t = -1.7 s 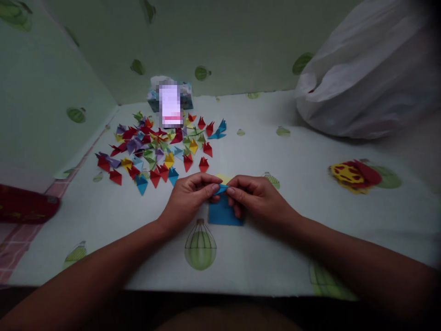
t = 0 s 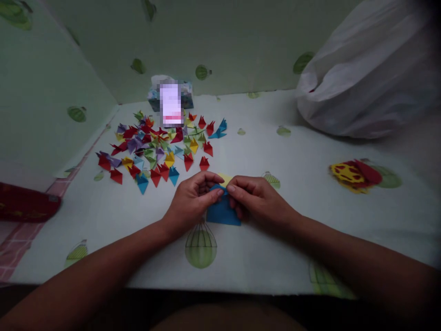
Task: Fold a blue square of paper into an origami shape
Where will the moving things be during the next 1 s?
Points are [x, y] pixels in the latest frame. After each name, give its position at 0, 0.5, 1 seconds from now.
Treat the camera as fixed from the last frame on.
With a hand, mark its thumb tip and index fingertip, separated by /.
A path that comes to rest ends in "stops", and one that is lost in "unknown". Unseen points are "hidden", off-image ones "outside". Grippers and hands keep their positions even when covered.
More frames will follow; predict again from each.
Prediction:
left hand: [225, 192]/[221, 183] [227, 187]/[220, 179] [222, 178]/[220, 190]

